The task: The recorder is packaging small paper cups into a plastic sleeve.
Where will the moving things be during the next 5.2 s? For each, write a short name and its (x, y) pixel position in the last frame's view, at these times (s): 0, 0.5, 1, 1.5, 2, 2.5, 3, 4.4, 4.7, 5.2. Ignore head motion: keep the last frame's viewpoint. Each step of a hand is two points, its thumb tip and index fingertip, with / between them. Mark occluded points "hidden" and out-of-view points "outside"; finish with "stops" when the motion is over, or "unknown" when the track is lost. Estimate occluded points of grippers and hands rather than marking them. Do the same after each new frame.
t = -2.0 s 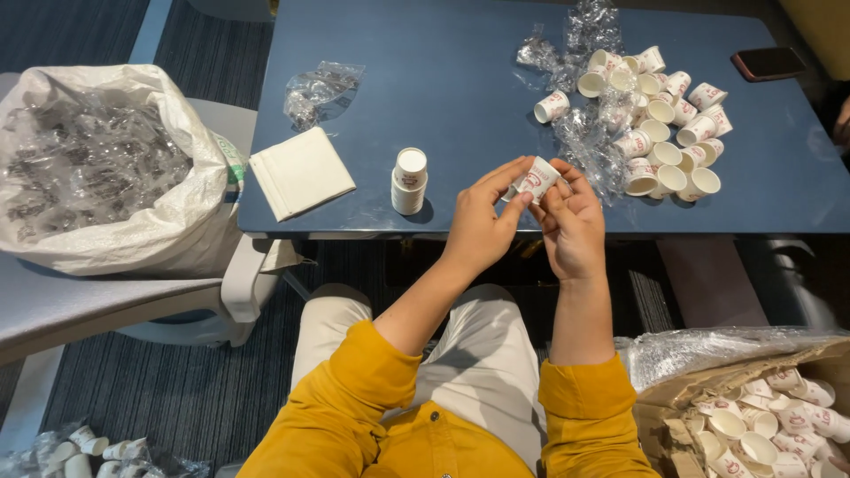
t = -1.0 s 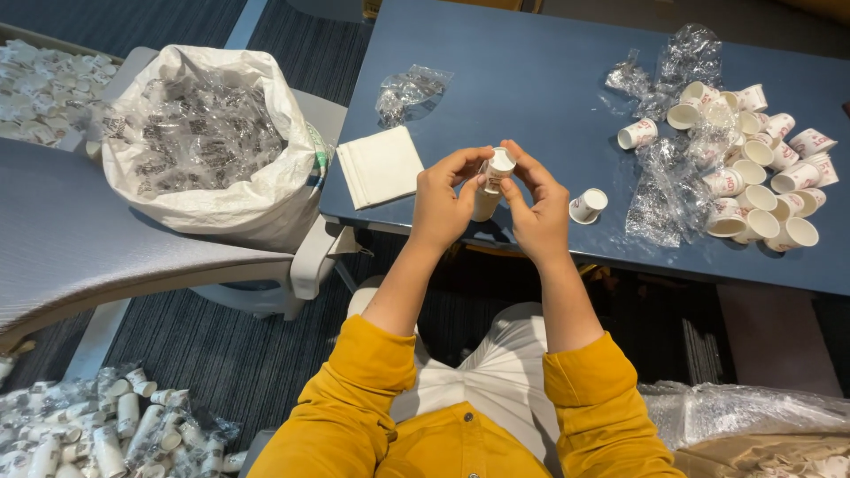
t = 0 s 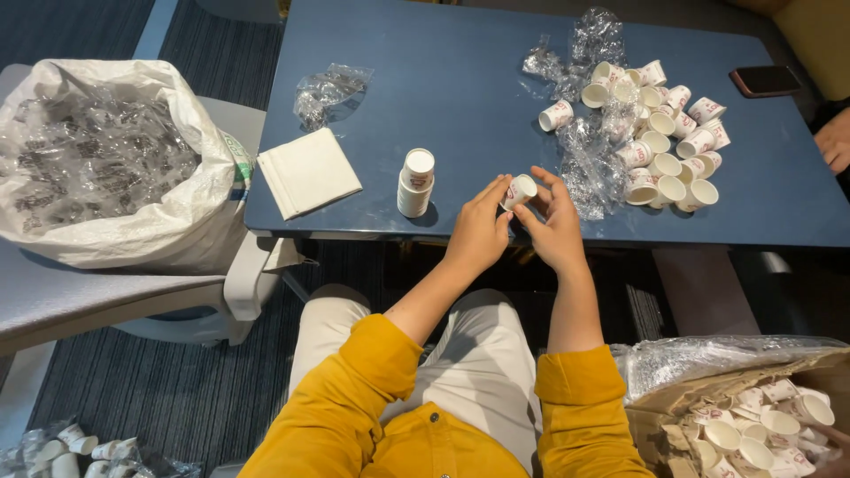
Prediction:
small white paper cup: (519, 193) (444, 152) (418, 167) (418, 160) hidden hidden hidden hidden hidden hidden
small white paper cup: hidden hidden hidden hidden (637, 190) (542, 229) (473, 200) (413, 152) (414, 165) (413, 162)
small white paper cup: hidden hidden hidden hidden hidden (554, 243) (583, 218) (527, 177) (527, 177) (534, 169)
left hand: (508, 214)/(506, 177) (422, 163)/(425, 140) (408, 176)/(411, 143) (396, 186)/(400, 160) (487, 237)/(504, 227) (536, 235)/(535, 193) (469, 212)/(466, 176) (409, 163)/(404, 116) (408, 175)/(411, 140) (407, 203)/(412, 185)
right hand: (516, 206)/(531, 174) (452, 168)/(461, 130) (427, 176)/(428, 146) (464, 189)/(479, 148) (643, 192)/(647, 181) (562, 227)/(573, 225) (592, 217)/(610, 226) (428, 167)/(437, 131) (429, 178)/(434, 147) (522, 172)/(547, 144)

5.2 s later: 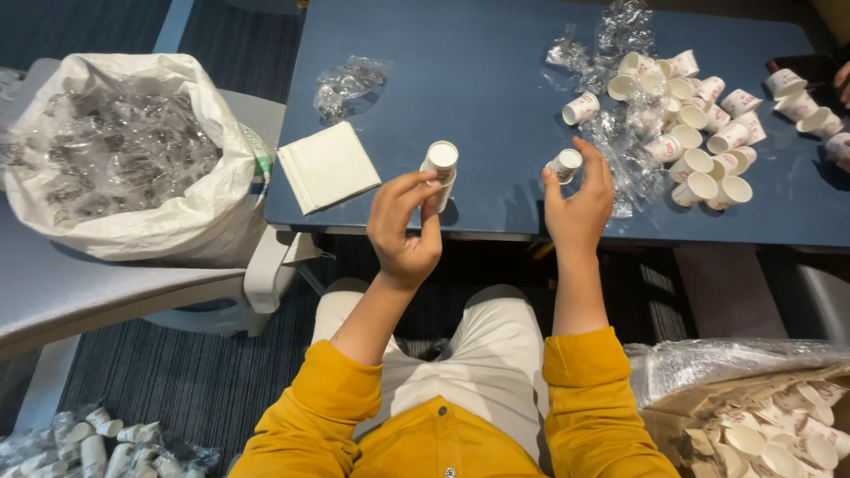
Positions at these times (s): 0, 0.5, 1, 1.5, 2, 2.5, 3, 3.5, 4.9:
small white paper cup: (563, 166) (553, 178) (445, 145) (448, 156) (442, 157) hidden hidden hidden hidden
small white paper cup: hidden hidden hidden hidden hidden (698, 189) (520, 193) (469, 189) (444, 168)
left hand: (433, 198)/(440, 181) (498, 221)/(503, 196) (435, 162)/(433, 129) (437, 168)/(444, 133) (404, 186)/(409, 154) (444, 201)/(403, 157) (513, 233)/(499, 177) (448, 206)/(441, 188) (437, 182)/(441, 159)
right hand: (549, 169)/(576, 140) (545, 185)/(561, 165) (457, 156)/(446, 133) (452, 162)/(451, 147) (512, 182)/(527, 150) (680, 198)/(698, 197) (530, 208)/(506, 203) (475, 212)/(464, 209) (448, 186)/(452, 152)

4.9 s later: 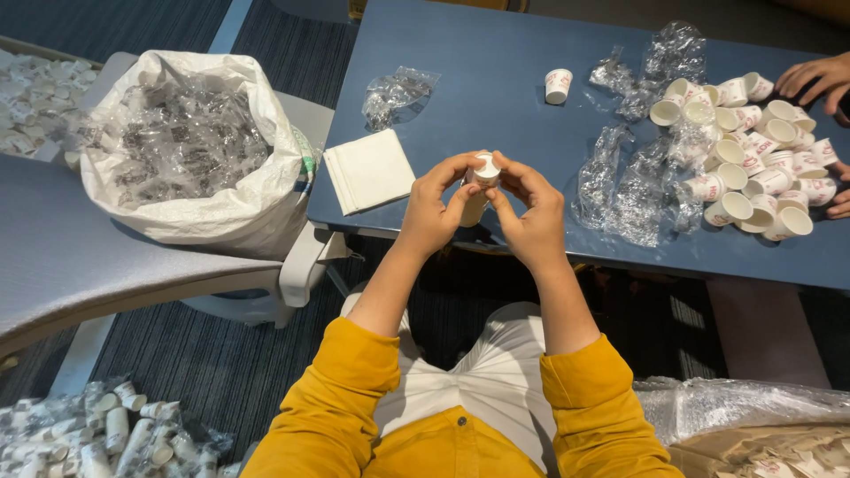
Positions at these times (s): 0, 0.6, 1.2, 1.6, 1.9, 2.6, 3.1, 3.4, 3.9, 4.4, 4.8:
stack of nested paper cups: (475, 203) (475, 175) (476, 177) (481, 175) (512, 181) (527, 182) (530, 180) (544, 186) (535, 295) (533, 317) (542, 310)
small white paper cup: (558, 86) (571, 78) (589, 128) stops
clear plastic sleeve: (397, 96) (397, 96) (397, 96) (397, 96) (397, 96) (397, 96) (379, 74) (423, 120) (438, 256) (454, 287) (458, 286)
left hand: (477, 184)/(483, 162) (486, 205)/(475, 160) (489, 211)/(472, 165) (475, 211)/(463, 155) (488, 214)/(477, 172) (473, 173)/(451, 127) (365, 92)/(358, 77) (383, 165)/(375, 139) (394, 278)/(397, 250) (417, 299)/(415, 256) (388, 295)/(387, 281)
right hand: (487, 189)/(495, 156) (550, 110)/(565, 93) (575, 117)/(589, 79) (462, 197)/(488, 147) (514, 179)/(555, 156) (509, 189)/(532, 164) (531, 181)/(560, 159) (558, 180)/(544, 155) (545, 292)/(521, 234) (535, 328)/(503, 259) (547, 319)/(507, 266)

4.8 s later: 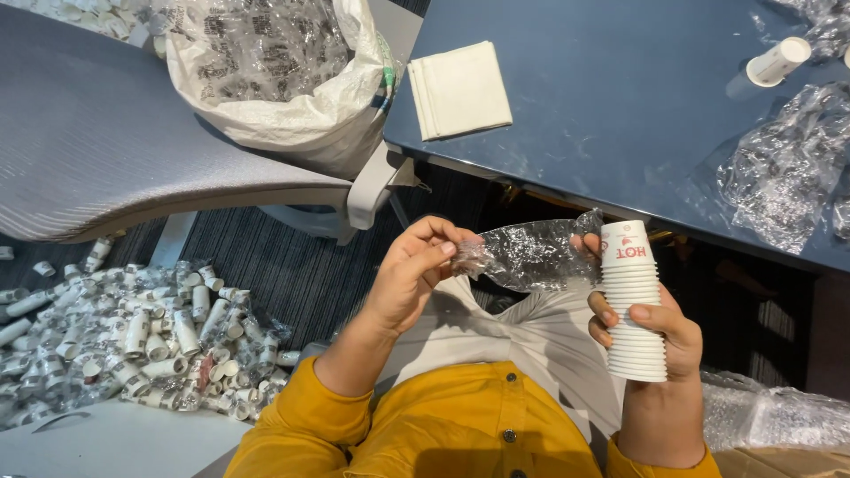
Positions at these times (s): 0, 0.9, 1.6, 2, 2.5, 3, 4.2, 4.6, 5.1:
stack of nested paper cups: (632, 301) (629, 306) (621, 346) (596, 366) (596, 360) (626, 361) (583, 369) (651, 377) (615, 394)
clear plastic sleeve: (531, 254) (509, 237) (501, 263) (498, 285) (515, 273) (518, 286) (565, 278) (549, 287) (561, 295)
left hand: (452, 253)/(453, 238) (421, 249)/(433, 235) (400, 243)/(438, 221) (419, 260)/(446, 240) (419, 256)/(442, 252) (419, 266)/(426, 229) (534, 342)/(567, 249) (529, 293)/(571, 258) (528, 331)/(574, 267)
right hand: (637, 314)/(594, 241) (634, 318)/(638, 234) (627, 346)/(593, 286) (589, 378)/(558, 295) (590, 387)/(556, 311) (633, 383)/(587, 302) (582, 396)/(539, 327) (662, 385)/(618, 301) (615, 391)/(589, 328)

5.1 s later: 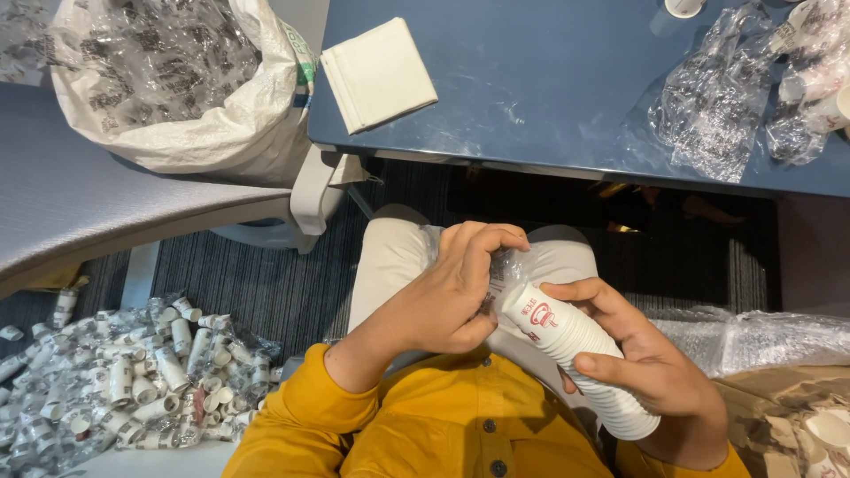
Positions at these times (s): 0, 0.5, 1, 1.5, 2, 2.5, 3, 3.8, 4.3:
stack of nested paper cups: (580, 358) (585, 368) (575, 360) (556, 372) (549, 378) (559, 386) (551, 360) (512, 320) (494, 313)
clear plastic sleeve: (506, 270) (495, 269) (463, 268) (449, 272) (467, 304) (473, 319) (469, 313) (380, 306) (381, 310)
left hand: (485, 310)/(516, 238) (490, 293)/(499, 252) (469, 269)/(463, 262) (477, 308)/(443, 306) (486, 329)/(447, 307) (483, 373)/(510, 290) (475, 317)/(492, 287) (473, 318)/(481, 295) (486, 319)/(491, 289)
right hand: (579, 355)/(550, 295) (595, 366)/(547, 291) (577, 358)/(542, 283) (547, 374)/(505, 299) (540, 390)/(495, 323) (561, 397)/(500, 344) (539, 361)/(521, 317) (538, 332)/(503, 290) (534, 333)/(529, 282)

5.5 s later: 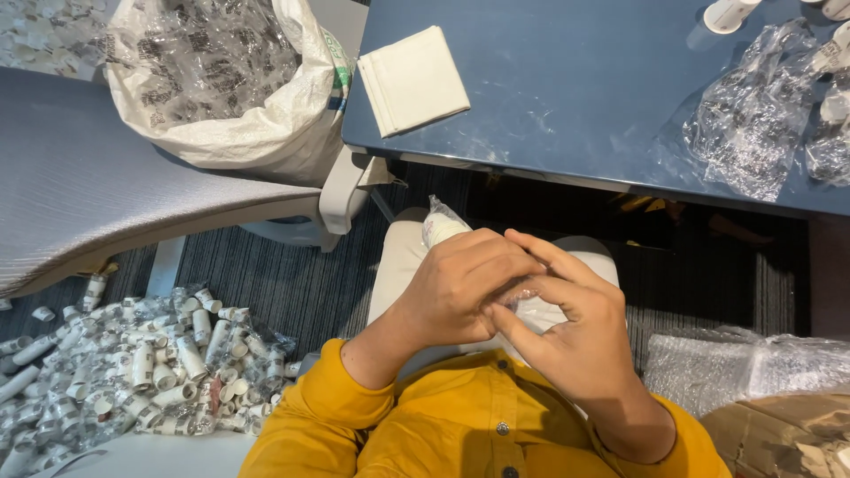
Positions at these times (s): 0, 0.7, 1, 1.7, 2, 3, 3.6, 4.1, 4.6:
stack of nested paper cups: (458, 246) (465, 257) (460, 256) (493, 257) (479, 245) (481, 246) (492, 262) (520, 265) (527, 259)
clear plastic sleeve: (448, 231) (454, 248) (452, 247) (501, 263) (493, 259) (476, 240) (488, 252) (514, 258) (519, 252)
left hand: (524, 297)/(529, 271) (535, 302)/(570, 275) (549, 313)/(589, 282) (412, 258)/(364, 216) (490, 245)/(500, 228) (489, 246)/(510, 244) (497, 257)/(520, 258) (492, 243)/(535, 246) (482, 258)/(523, 268)
right hand: (495, 317)/(503, 296) (517, 303)/(518, 259) (530, 301)/(519, 270) (531, 300)/(533, 264) (527, 292)/(538, 264) (511, 301)/(505, 286) (529, 293)/(549, 282) (529, 300)/(570, 262) (536, 298)/(546, 278)

